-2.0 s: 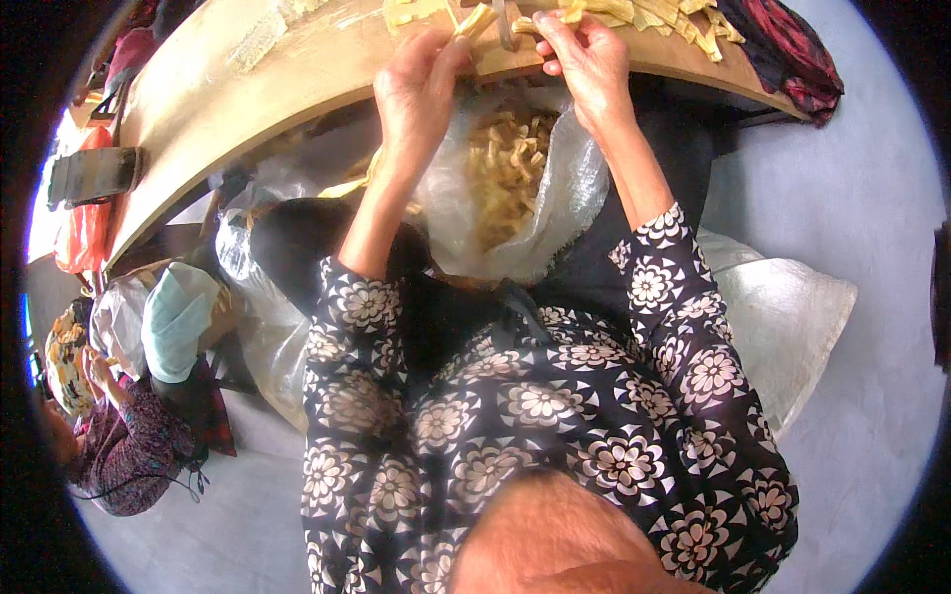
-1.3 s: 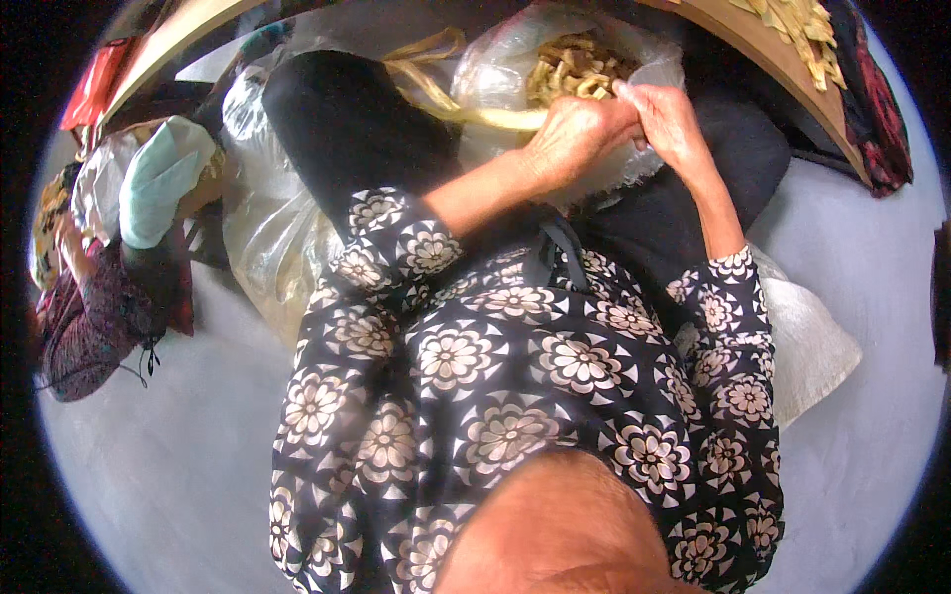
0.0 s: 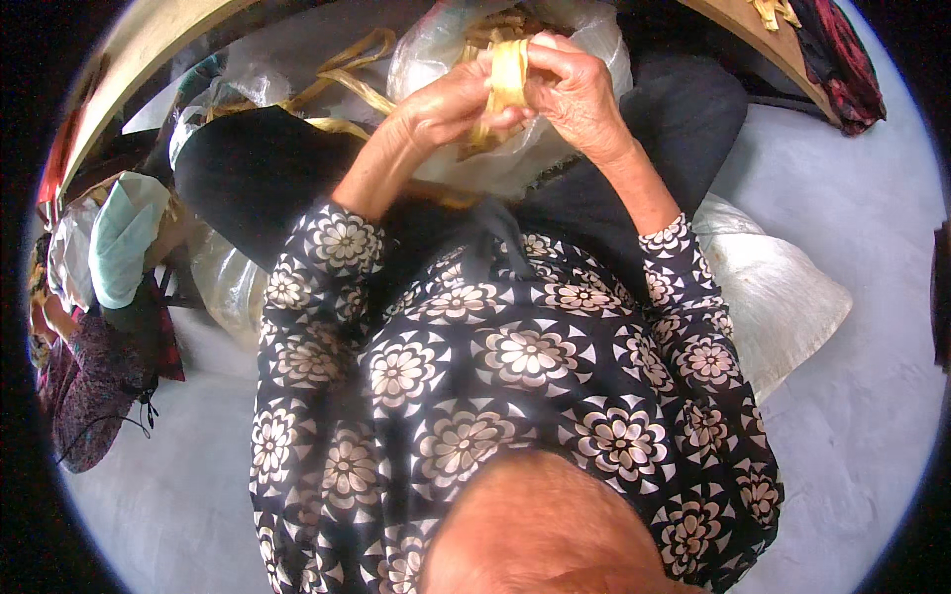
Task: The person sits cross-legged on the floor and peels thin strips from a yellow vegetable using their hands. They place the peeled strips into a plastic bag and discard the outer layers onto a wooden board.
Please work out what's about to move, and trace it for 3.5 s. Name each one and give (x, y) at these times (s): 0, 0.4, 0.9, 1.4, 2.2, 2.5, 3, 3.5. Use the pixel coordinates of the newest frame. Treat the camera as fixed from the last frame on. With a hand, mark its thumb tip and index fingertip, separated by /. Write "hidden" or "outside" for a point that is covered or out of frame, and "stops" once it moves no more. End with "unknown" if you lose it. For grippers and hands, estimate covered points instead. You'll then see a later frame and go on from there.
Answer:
long yellow strip: (507, 74) (511, 50) (493, 80) (529, 69) (525, 82) (516, 89) outside outside
left hand: (513, 71)/(535, 67) (483, 39)/(493, 37) (489, 82)/(483, 65) (492, 81)/(502, 90) (498, 98)/(502, 123) (497, 97)/(502, 117) outside outside
right hand: (507, 81)/(508, 61) (505, 59)/(509, 46) (498, 92)/(497, 90) (597, 46)/(588, 46) (544, 69)/(537, 75) (524, 87)/(520, 93) outside outside

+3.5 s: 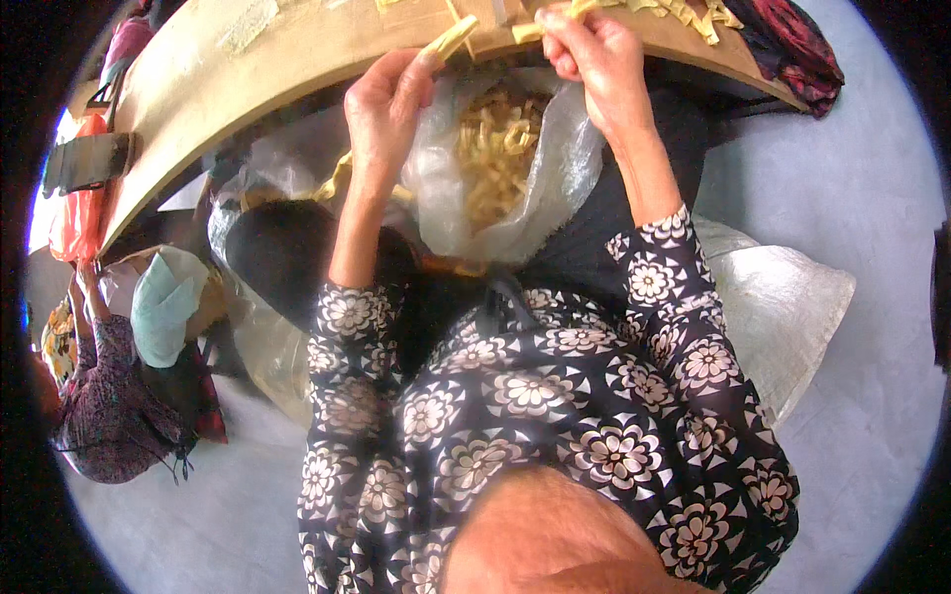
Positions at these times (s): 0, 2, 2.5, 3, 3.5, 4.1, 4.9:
long yellow strip: (450, 39) (238, 203) (486, 145) (526, 122) (546, 106) (582, 107) (604, 92)
left hand: (433, 59)/(440, 62) (155, 94)/(166, 86) (151, 256)/(143, 158) (117, 298)/(101, 239) (134, 327)/(124, 281) (138, 292)/(142, 256) (548, 74)/(568, 93)
right hand: (546, 20)/(542, 31) (857, 115)/(839, 96) (543, 113)/(507, 146) (537, 149)/(520, 150) (567, 126)/(548, 141) (577, 116)/(546, 121) (591, 111)/(559, 100)

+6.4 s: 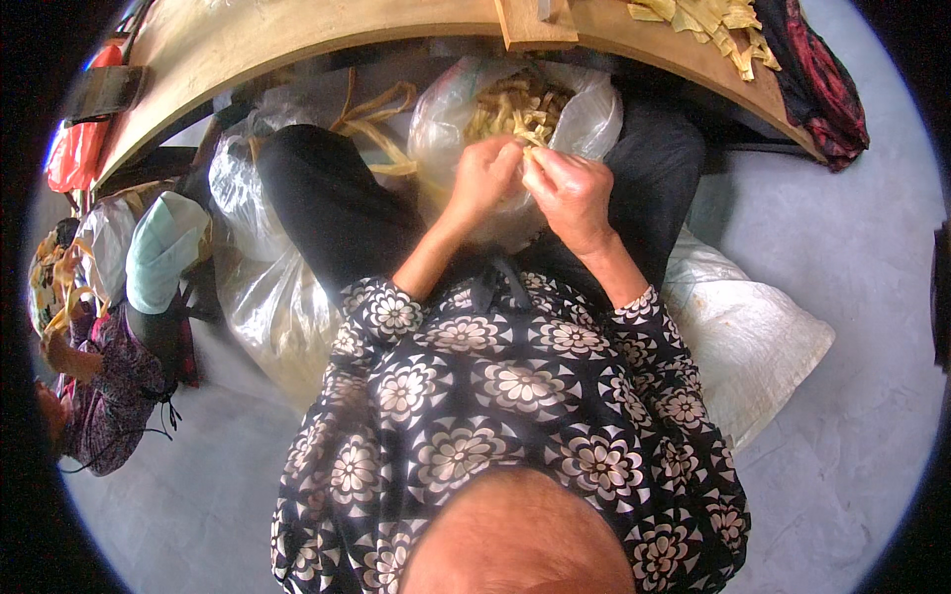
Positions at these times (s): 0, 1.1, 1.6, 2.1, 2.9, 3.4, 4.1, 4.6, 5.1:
long yellow strip: (528, 150) (532, 159) outside (539, 109) (557, 216) (519, 177) (528, 156) (542, 156) (532, 172)
left hand: (520, 140)/(522, 159) (501, 160)/(503, 174) outside/(480, 10) (525, 118)/(527, 120) (553, 192)/(542, 185) (533, 177)/(557, 182) (531, 165)/(518, 163) (516, 166)/(522, 187) (509, 169)/(508, 195)
right hand: (533, 158)/(538, 157) (572, 135)/(564, 136) outside/(589, 7) (555, 120)/(552, 100) (561, 216)/(550, 222) (524, 185)/(518, 167) (526, 168)/(532, 161) (581, 134)/(578, 130) (543, 152)/(540, 156)

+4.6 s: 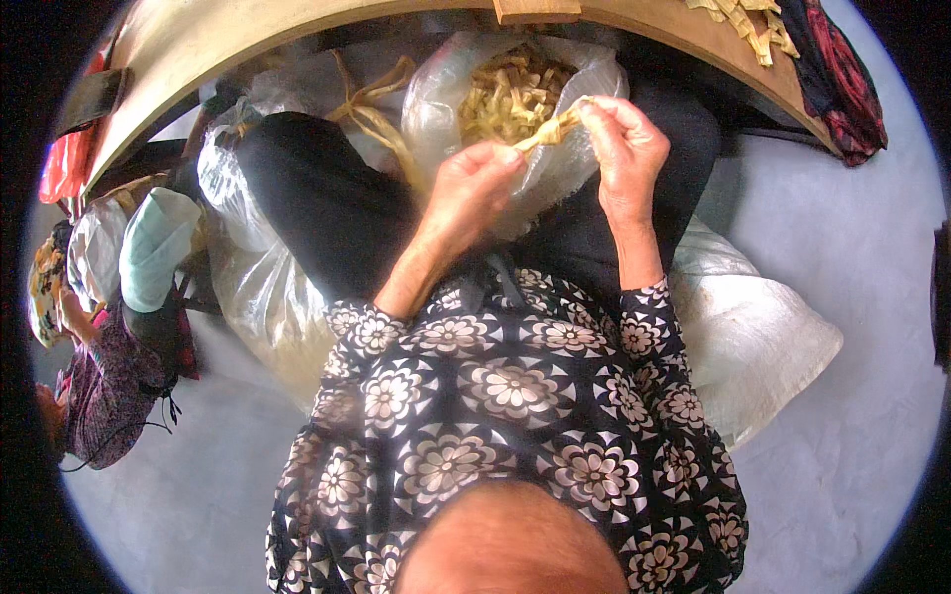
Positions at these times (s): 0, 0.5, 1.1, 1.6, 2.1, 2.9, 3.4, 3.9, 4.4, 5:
long yellow strip: (538, 138) (528, 155) (523, 145) outside (518, 57) (424, 140) (524, 126) (540, 111) (524, 118) (542, 121)
left hand: (510, 149)/(516, 171) (502, 152)/(502, 180) (490, 143)/(493, 169) outside (505, 73)/(507, 76) (548, 157)/(547, 147) (539, 138)/(559, 154) (515, 104)/(530, 108) (531, 128)/(517, 127) (525, 136)/(533, 143)
right hand: (581, 115)/(577, 110) (539, 134)/(536, 138) (553, 123)/(549, 128) outside (544, 75)/(547, 62) (547, 151)/(537, 169) (527, 134)/(523, 118) (536, 117)/(546, 103) (529, 130)/(531, 126) (579, 100)/(571, 100)

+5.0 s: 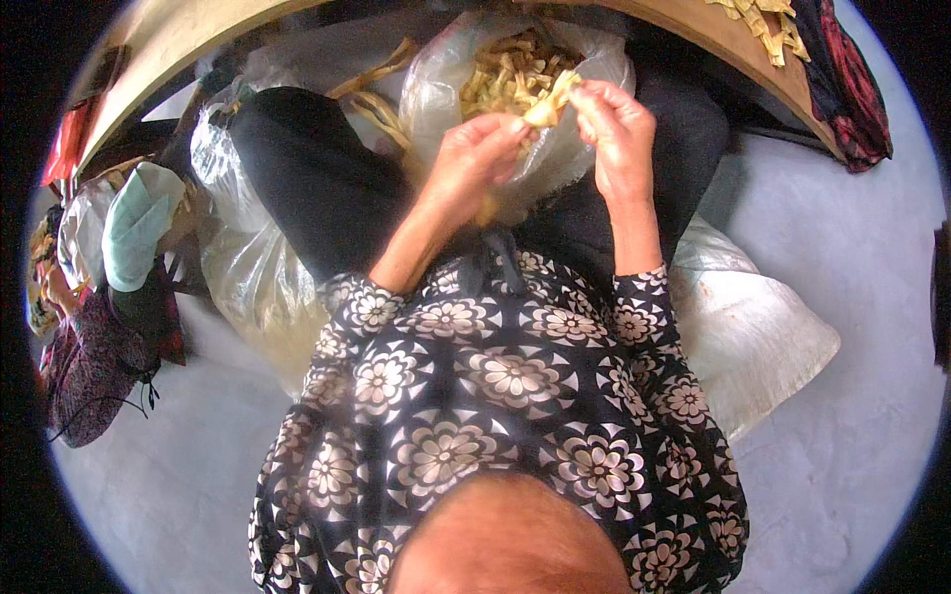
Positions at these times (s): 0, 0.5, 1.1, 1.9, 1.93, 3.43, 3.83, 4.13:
long yellow strip: (541, 111) (538, 122) (534, 125) (524, 35) (530, 48) (525, 128) (523, 115) (515, 105)
left hand: (522, 125)/(530, 133) (512, 129)/(519, 155) (506, 120)/(510, 144) (509, 47)/(511, 51) (516, 58)/(517, 60) (529, 132)/(544, 147) (502, 105)/(516, 112) (516, 122)/(506, 116)
right hand: (579, 93)/(572, 91) (559, 108)/(552, 115) (569, 111)/(561, 104) (560, 65)/(567, 50) (558, 69)/(563, 53) (517, 135)/(511, 114) (520, 117)/(521, 109) (521, 126)/(520, 116)

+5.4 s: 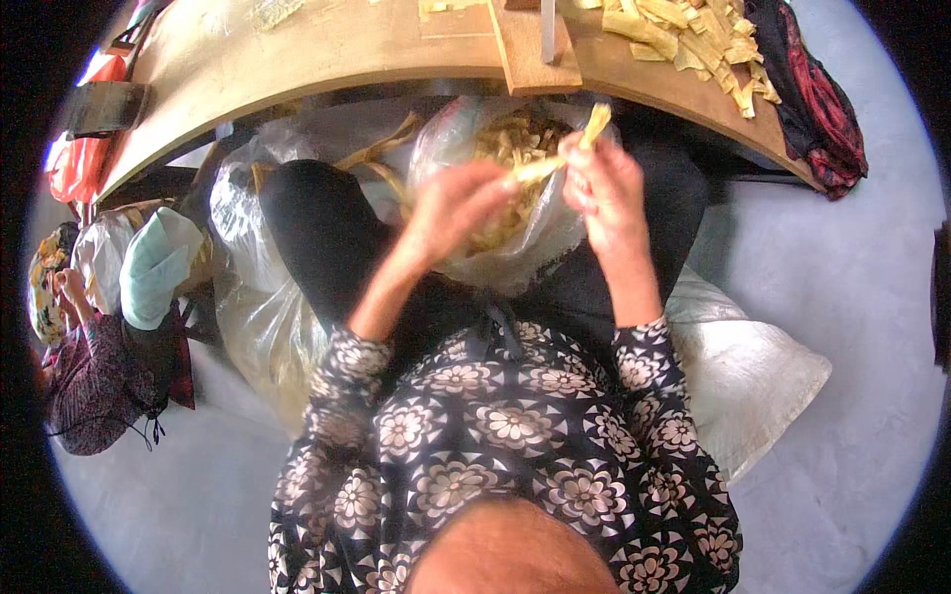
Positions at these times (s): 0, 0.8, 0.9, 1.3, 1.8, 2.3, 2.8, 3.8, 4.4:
long yellow strip: (532, 171) (530, 149) (537, 170) (545, 183) (557, 251) (546, 223) (549, 221) (538, 221) (535, 196)
left hand: (514, 183)/(515, 189) (520, 166)/(521, 165) (530, 186)/(531, 178) (524, 201)/(525, 187) (532, 228)/(530, 218) (540, 218)/(561, 222) (503, 222)/(504, 197) (541, 223)/(552, 229) (531, 206)/(527, 209)
right hand: (571, 148)/(567, 144) (555, 173)/(557, 155) (557, 174)/(551, 160) (572, 152)/(563, 139) (558, 252)/(538, 249) (531, 237)/(523, 205) (581, 259)/(549, 257) (536, 229)/(538, 203) (533, 209)/(533, 203)

